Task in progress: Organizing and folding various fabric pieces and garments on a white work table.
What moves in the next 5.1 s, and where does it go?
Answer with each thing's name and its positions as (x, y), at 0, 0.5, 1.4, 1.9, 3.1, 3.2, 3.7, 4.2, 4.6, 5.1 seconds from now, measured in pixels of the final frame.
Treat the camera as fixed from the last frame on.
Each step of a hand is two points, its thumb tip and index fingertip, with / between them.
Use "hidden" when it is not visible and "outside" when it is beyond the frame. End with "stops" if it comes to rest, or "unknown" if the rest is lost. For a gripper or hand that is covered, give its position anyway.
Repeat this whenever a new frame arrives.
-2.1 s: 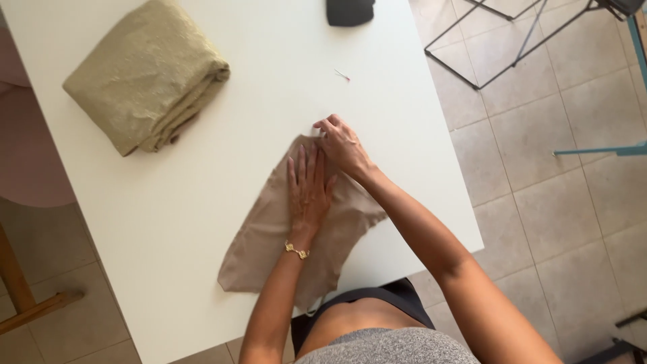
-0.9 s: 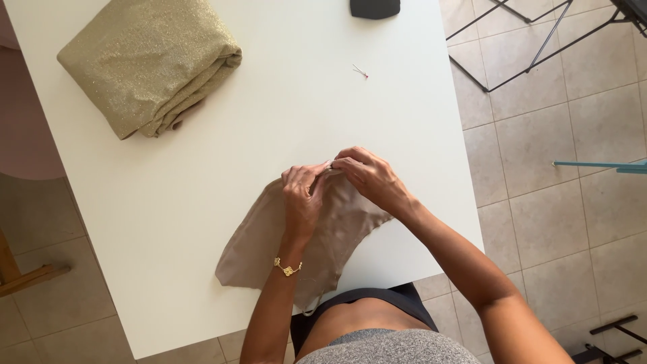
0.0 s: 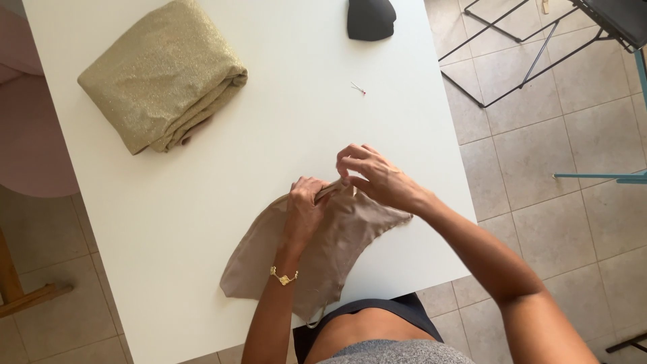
beige sewn bikini bottom piece: (311, 245) (308, 245) (312, 249) (315, 251) (315, 251) (314, 252) (306, 241) (321, 223) (328, 219) (316, 224)
left hand: (336, 191)/(334, 191) (339, 198)/(335, 181) (327, 199)/(328, 193) (329, 203)/(329, 198) (320, 204)/(317, 202) (315, 204)/(312, 201) (313, 144)/(311, 141) (339, 161)/(335, 135) (345, 164)/(335, 136) (327, 201)/(318, 177)
right hand: (343, 182)/(345, 181) (342, 180)/(336, 177) (332, 196)/(329, 187) (332, 201)/(327, 192) (328, 206)/(324, 196) (333, 205)/(331, 197) (334, 199)/(341, 196) (367, 228)/(376, 201) (373, 233)/(386, 204) (328, 214)/(335, 183)

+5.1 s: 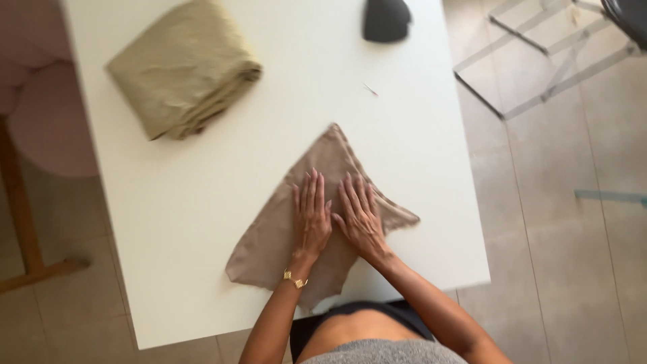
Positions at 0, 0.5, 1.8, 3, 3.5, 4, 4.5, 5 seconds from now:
beige sewn bikini bottom piece: (318, 222) (357, 212) (371, 199) stops
gold glitter fabric with beige backing: (185, 71) (180, 66) (186, 156) (103, 155) (172, 132) (111, 137) (189, 148) (204, 148)
left hand: (331, 201)/(323, 176) (214, 112)/(184, 70) (175, 120)/(153, 93) (20, 148)/(22, 148) (145, 127)/(172, 134) outside/(12, 185) (210, 150)/(227, 121) (279, 191)/(260, 186)
right hand: (331, 214)/(340, 184) (374, 192)/(367, 173) (257, 206)/(252, 203) (252, 333)/(246, 304) (284, 297)/(295, 251) (329, 244)/(334, 244) (349, 213)/(351, 209) (347, 228)/(354, 226)

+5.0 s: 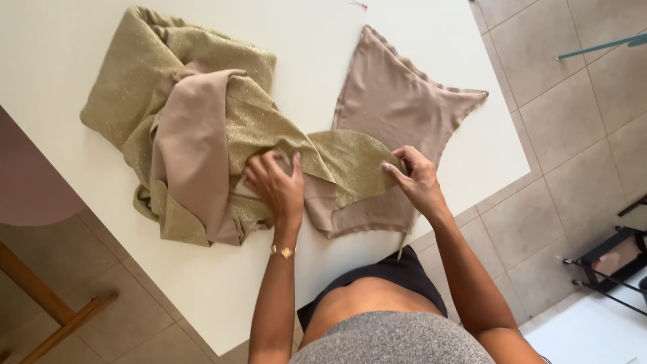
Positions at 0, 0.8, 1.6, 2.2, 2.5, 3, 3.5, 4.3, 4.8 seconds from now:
beige sewn bikini bottom piece: (396, 126) (396, 126) (396, 126) (396, 126) (396, 126) (396, 126) (396, 126) (396, 126) (386, 135)
gold glitter fabric with beige backing: (202, 136) (207, 143) (205, 148) (237, 143) (229, 132) (216, 127) (220, 138) (204, 150) (229, 147)
left hand: (299, 155)/(278, 157) (247, 201)/(252, 197) (220, 211)/(226, 206) (339, 170)/(332, 163) (343, 137)/(328, 161) (283, 140)/(284, 169) (313, 137)/(304, 112) (234, 216)/(251, 211) (279, 209)/(269, 193)
right hand: (385, 168)/(391, 163) (398, 148)/(401, 159) (419, 147)/(432, 163) (390, 158)/(387, 149) (333, 167)/(334, 166) (350, 155)/(345, 172) (346, 150)/(319, 154) (382, 170)/(368, 189) (480, 88)/(494, 76)

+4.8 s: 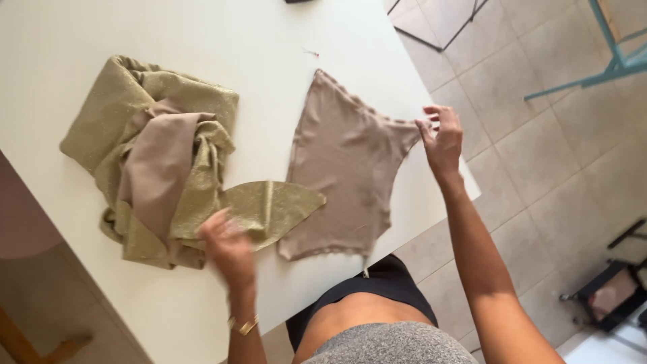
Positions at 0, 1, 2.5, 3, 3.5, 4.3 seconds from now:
gold glitter fabric with beige backing: (167, 162) (185, 178) stops
left hand: (232, 228)/(220, 211) (279, 223)/(274, 232) (355, 220)/(349, 210) (366, 215)/(363, 214) (361, 211)/(359, 213) (386, 217)/(381, 215)
right hand: (416, 119)/(426, 108) (427, 117)/(436, 124) (372, 201)/(371, 193) (373, 198)/(372, 194) (374, 192)/(375, 189) (387, 205)/(386, 204)

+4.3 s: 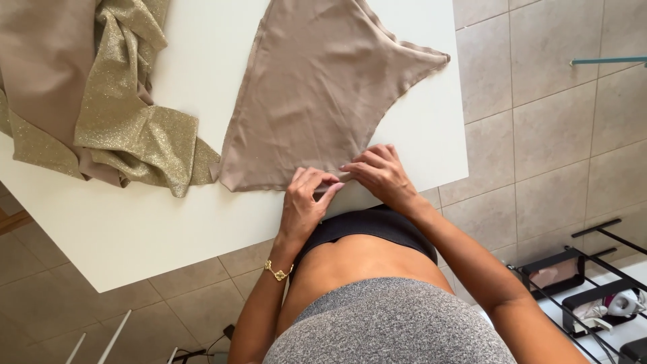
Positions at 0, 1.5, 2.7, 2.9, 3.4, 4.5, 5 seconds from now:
beige sewn bikini bottom piece: (318, 96) (319, 91) (286, 130) stops
gold glitter fabric with beige backing: (86, 81) (86, 81) (86, 81) (86, 81) outside outside hidden
left hand: (341, 185)/(337, 182) (327, 180)/(329, 155) (141, 123)/(101, 97) (126, 87)/(81, 59) (30, 2)/outside outside unknown
right hand: (348, 171)/(347, 169) (337, 163)/(341, 161) (268, 145)/(252, 116) (254, 148)/(238, 119) (213, 132)/(194, 89) outside outside

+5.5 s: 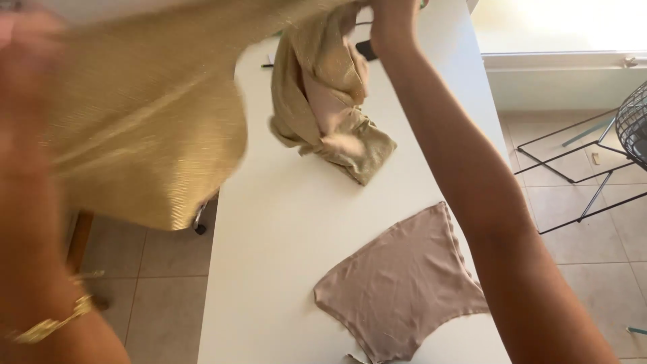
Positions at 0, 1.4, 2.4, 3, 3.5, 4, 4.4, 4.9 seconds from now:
gold glitter fabric with beige backing: (273, 81) (321, 153) (337, 143) (335, 142) (334, 147) (331, 148) (329, 152) (329, 153)
left hand: (152, 133)/(123, 100) (303, 236)/(310, 225) (335, 215)/(331, 195) (328, 220)/(318, 197) (316, 238)/(294, 220) (303, 229)/(307, 235) (282, 233)/(288, 240) (295, 236)/(287, 230)
right hand: (347, 3)/outside (346, 239)/(340, 232) (367, 231)/(373, 207) (372, 218)/(384, 196) (386, 207)/(391, 193) (382, 197)/(383, 195) (388, 199)/(391, 198) (401, 213)/(404, 199)

